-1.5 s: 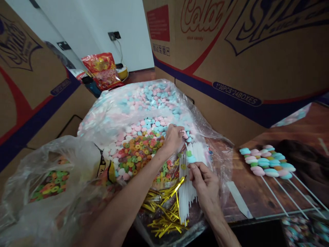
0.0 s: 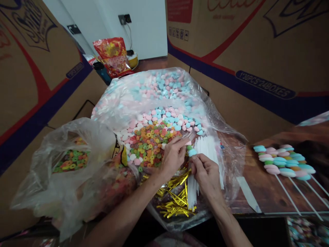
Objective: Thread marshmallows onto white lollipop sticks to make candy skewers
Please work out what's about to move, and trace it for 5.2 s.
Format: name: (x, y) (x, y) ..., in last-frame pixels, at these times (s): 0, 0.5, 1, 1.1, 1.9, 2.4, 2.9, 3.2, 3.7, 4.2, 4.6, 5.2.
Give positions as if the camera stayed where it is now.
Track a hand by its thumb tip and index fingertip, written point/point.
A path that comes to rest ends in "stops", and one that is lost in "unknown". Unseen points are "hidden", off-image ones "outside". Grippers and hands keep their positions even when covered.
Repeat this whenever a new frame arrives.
white stick skewer with marshmallows and green rings: (194, 157) (200, 158) (198, 159) (197, 159) (195, 160) (191, 160) (196, 161) (208, 156) (207, 155) (206, 156) stops
pink marshmallow: (188, 143) (196, 144) (193, 145) (190, 146) (188, 148) (184, 148) (192, 151) (205, 142) (204, 141) (202, 142) stops
green candy ring: hidden hidden (181, 134) (181, 137) (180, 136) (180, 140) (194, 139) (202, 138) (201, 137) (199, 138) stops
left hand: (184, 145)/(193, 140) (178, 138)/(183, 136) (182, 135)/(185, 134) (183, 134)/(185, 134) (181, 139)/(182, 135) (183, 141)/(182, 139) (194, 146)/(188, 143) (191, 130)/(195, 130) (186, 129)/(189, 128) (184, 128)/(188, 129) (187, 137)/(190, 138) (185, 136)/(190, 135)
right hand: (192, 156)/(193, 167) (198, 154)/(199, 166) (197, 157)/(197, 168) (196, 157)/(196, 169) (195, 160)/(194, 170) (191, 162)/(189, 168) (196, 161)/(196, 172) (207, 155)/(206, 166) (206, 155)/(202, 163) (205, 156)/(202, 164) stops

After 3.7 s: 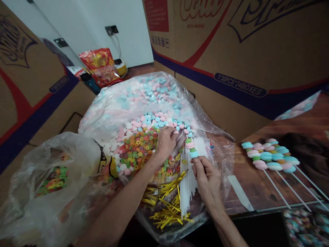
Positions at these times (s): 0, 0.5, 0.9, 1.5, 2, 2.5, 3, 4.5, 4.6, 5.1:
white stick skewer with marshmallows and green rings: (195, 159) (194, 160) (194, 160) (193, 160) (186, 163) (186, 164) (186, 165) (257, 172) (262, 178) (262, 178)
pink marshmallow: (191, 145) (189, 146) (189, 146) (188, 147) (178, 151) (179, 152) (179, 153) hidden (250, 162) (250, 162)
green candy ring: (189, 141) (187, 142) (188, 141) (186, 142) (175, 147) (175, 148) (177, 149) hidden hidden hidden
pale pink marshmallow: hidden hidden hidden (177, 139) (170, 140) (171, 142) (175, 145) (243, 154) stops
left hand: (175, 133)/(178, 132) (174, 133)/(178, 133) (178, 142)/(180, 142) (175, 141)/(180, 139) (172, 140)/(173, 136) (172, 143)/(172, 136) (171, 147)/(176, 141) (167, 136)/(172, 137) (168, 136)/(173, 136) (178, 131)/(182, 129)
right hand: (195, 158)/(193, 167) (194, 159)/(192, 168) (194, 160)/(192, 167) (193, 161)/(191, 168) (186, 166)/(186, 174) (186, 165)/(186, 174) (185, 166)/(187, 176) (240, 168)/(238, 162) (209, 165)/(208, 162) (195, 160)/(192, 167)

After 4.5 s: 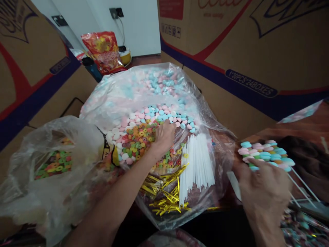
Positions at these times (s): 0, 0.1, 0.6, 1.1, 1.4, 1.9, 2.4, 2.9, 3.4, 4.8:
white stick skewer with marshmallows and green rings: (255, 169) (259, 175) stops
white stick skewer with marshmallows and orange rings: hidden hidden hidden (198, 152) (199, 151) (200, 152) (199, 152) (196, 151) (192, 155) (184, 170)
blue and pink marshmallow: hidden hidden hidden hidden hidden hidden (189, 133) (187, 149) (184, 153) (178, 157)
left hand: (170, 129)/(175, 131) (171, 129)/(175, 130) (181, 125)/(185, 124) (184, 125)/(187, 123) (191, 123)/(194, 125) (193, 131)/(195, 129) (191, 134)/(188, 135) (191, 149)/(185, 148) (188, 154)/(182, 153) (177, 159)/(183, 155)
right hand: (240, 164)/(239, 159) (211, 159)/(209, 157) (196, 154)/(193, 160) (200, 155)/(195, 158) (200, 155)/(194, 156) (202, 154)/(197, 155) (199, 156)/(196, 155) (192, 149)/(190, 152) (191, 152)/(191, 162) (178, 161)/(180, 171)

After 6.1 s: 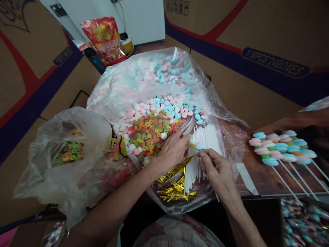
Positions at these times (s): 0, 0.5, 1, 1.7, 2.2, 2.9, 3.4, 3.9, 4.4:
white stick skewer with marshmallows and orange rings: (203, 156) (189, 156) (187, 156) (204, 143) (202, 144) (197, 145) (199, 145) (200, 146) (202, 150)
blue and pink marshmallow: (200, 146) (186, 148) (184, 149) (204, 137) (201, 138) (196, 140) (198, 139) (199, 140) (200, 142)
orange candy ring: hidden (177, 133) (178, 140) (203, 132) (199, 132) (194, 134) (196, 134) (197, 134) (196, 136)
pale blue and white marshmallow: hidden hidden hidden hidden hidden hidden (182, 134) (186, 140) (183, 134)
left hand: (184, 145)/(188, 145) (178, 135)/(177, 131) (178, 136)/(177, 136) (183, 115)/(186, 116) (180, 111)/(185, 110) (178, 116)/(181, 117) (183, 134)/(184, 136) (186, 139)/(187, 142) (185, 136)/(186, 131)
right hand: (201, 152)/(198, 158) (188, 160)/(183, 157) (186, 157)/(185, 166) (202, 140)/(202, 151) (201, 143)/(198, 151) (196, 147)/(195, 154) (197, 146)/(196, 154) (198, 146)/(196, 152) (201, 151)/(195, 154)

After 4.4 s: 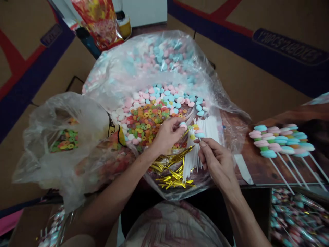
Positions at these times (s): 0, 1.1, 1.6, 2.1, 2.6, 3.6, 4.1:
white stick skewer with marshmallows and orange rings: (202, 141) (183, 145) (188, 141) (199, 138) (198, 138) (195, 145) (209, 138)
blue and pink marshmallow: (199, 134) (181, 139) (186, 136) (198, 132) (197, 133) (193, 142) (208, 132)
orange candy ring: (196, 128) (177, 134) (187, 131) (197, 128) (195, 128) (190, 139) (206, 127)
pale blue and white marshmallow: (183, 126) (175, 128) (186, 130) (196, 124) (195, 124) (187, 137) (206, 122)
orange candy ring: hidden hidden hidden hidden hidden (182, 134) (204, 118)
left hand: (185, 127)/(186, 123) (172, 130)/(177, 125) (182, 131)/(187, 126) (177, 116)/(183, 116) (183, 117)/(186, 119) (189, 136)/(184, 136) (191, 104)/(193, 107)
right hand: (200, 143)/(194, 145) (182, 145)/(182, 154) (184, 138)/(185, 148) (197, 139)/(194, 145) (197, 139)/(194, 146) (194, 146)/(190, 150) (207, 137)/(205, 147)

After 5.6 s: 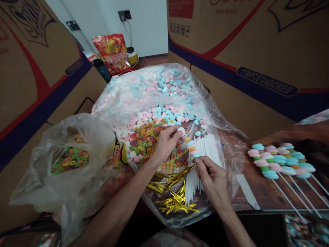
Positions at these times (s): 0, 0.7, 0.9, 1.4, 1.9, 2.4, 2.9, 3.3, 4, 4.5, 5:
white stick skewer with marshmallows and orange rings: (197, 158) (190, 160) (190, 160) (194, 157) (206, 162) (224, 169) (294, 164) stops
white lollipop stick: hidden hidden hidden hidden hidden hidden hidden hidden (210, 151) (195, 155) (191, 157)
blue and pink marshmallow: (195, 154) (188, 156) (188, 156) (192, 152) (203, 158) (222, 165) (259, 162) (293, 160) stops
orange candy ring: (192, 149) (186, 152) (186, 152) (190, 149) (199, 154) (217, 159) hidden hidden hidden hidden hidden
pale blue and white marshmallow: (190, 144) (184, 148) (185, 148) (188, 146) (197, 150) (214, 155) hidden hidden hidden hidden hidden
orange candy ring: (188, 139) (182, 144) (183, 143) (189, 145) (194, 146) (211, 151) hidden hidden hidden hidden hidden
pastel pink and blue marshmallow: (181, 132) (180, 137) (182, 140) (186, 141) (192, 142) (209, 146) (281, 141) stops
blue marshmallow: hidden hidden hidden hidden (199, 132) (199, 132) (199, 132) (199, 129) (199, 124) (183, 136) (181, 141)
left hand: (183, 131)/(185, 127) (180, 138)/(184, 133) (179, 140)/(185, 135) (182, 144)/(186, 137) (189, 144)/(188, 132) (190, 143)/(192, 134) (176, 129)/(183, 129) (198, 132)/(199, 134) (200, 124)/(201, 125) (187, 136)/(187, 132) (184, 143)/(185, 137)
right hand: (196, 160)/(197, 171) (188, 160)/(190, 170) (188, 159)/(187, 167) (191, 155)/(189, 163) (205, 163)/(207, 175) (225, 171)/(223, 179) (278, 161)/(281, 155) (207, 159)/(204, 158) (210, 155)/(208, 156) (195, 157)/(189, 156) (190, 159)/(189, 163)

